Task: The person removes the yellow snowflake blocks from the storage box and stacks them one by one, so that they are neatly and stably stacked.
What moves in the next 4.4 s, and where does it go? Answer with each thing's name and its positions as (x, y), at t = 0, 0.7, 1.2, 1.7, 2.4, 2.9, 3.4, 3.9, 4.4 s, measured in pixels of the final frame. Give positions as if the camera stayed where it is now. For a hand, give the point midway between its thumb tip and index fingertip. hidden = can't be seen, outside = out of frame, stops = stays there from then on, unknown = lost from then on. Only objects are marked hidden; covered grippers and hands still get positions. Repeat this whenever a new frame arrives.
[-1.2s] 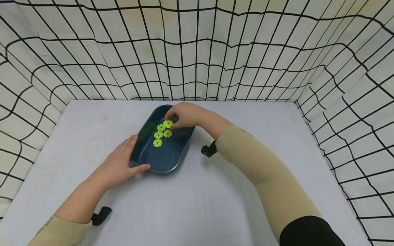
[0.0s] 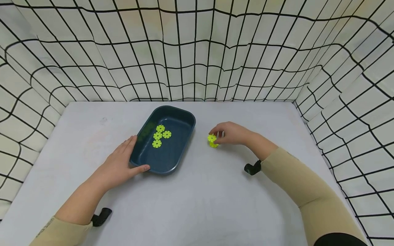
right hand: (205, 139) (207, 144) (206, 144) (205, 145) (205, 143) (196, 132) (175, 125) (162, 128) (160, 133)

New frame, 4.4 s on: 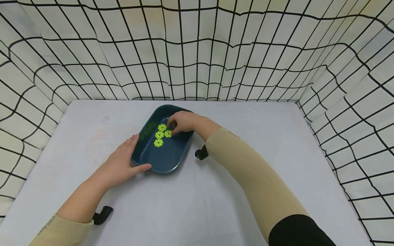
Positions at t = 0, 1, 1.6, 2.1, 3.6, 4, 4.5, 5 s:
yellow snowflake block: (168, 134) (170, 135) (170, 135) (169, 134) (195, 124) (210, 135) (217, 140) (215, 142)
right hand: (162, 132) (162, 136) (162, 136) (161, 135) (188, 125) (201, 137) (208, 142) (207, 143)

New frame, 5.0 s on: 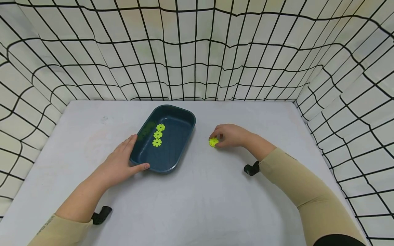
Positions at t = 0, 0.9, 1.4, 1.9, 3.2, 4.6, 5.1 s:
right hand: (206, 143) (205, 144) (205, 144) (205, 144) (192, 127) (155, 129) (157, 130)

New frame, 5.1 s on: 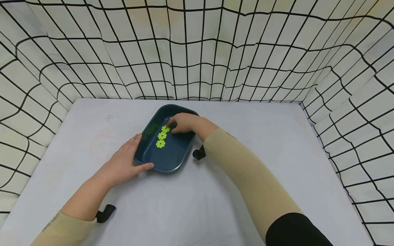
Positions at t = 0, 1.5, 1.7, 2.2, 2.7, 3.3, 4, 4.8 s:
yellow snowflake block: (166, 129) (171, 132) (171, 132) (171, 134) (170, 136) (171, 132) (183, 122) (219, 136)
right hand: (162, 130) (163, 133) (164, 133) (163, 135) (163, 134) (164, 129) (176, 119) (211, 132)

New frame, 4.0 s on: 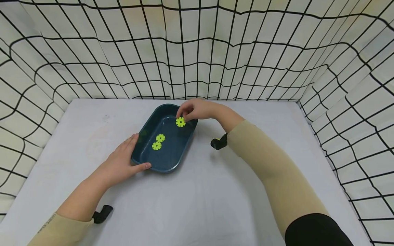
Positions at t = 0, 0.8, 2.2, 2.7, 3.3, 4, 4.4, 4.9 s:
yellow snowflake block: (180, 122) (216, 135) (216, 141) stops
right hand: (173, 119) (208, 132) (209, 138) (208, 142) stops

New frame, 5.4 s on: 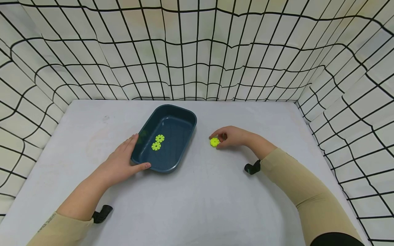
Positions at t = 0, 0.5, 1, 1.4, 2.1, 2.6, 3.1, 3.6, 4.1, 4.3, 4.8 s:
right hand: (206, 144) (206, 144) (205, 143) (206, 138) (190, 126) (166, 130) (155, 136) (152, 138) (152, 140) (153, 140) (156, 141)

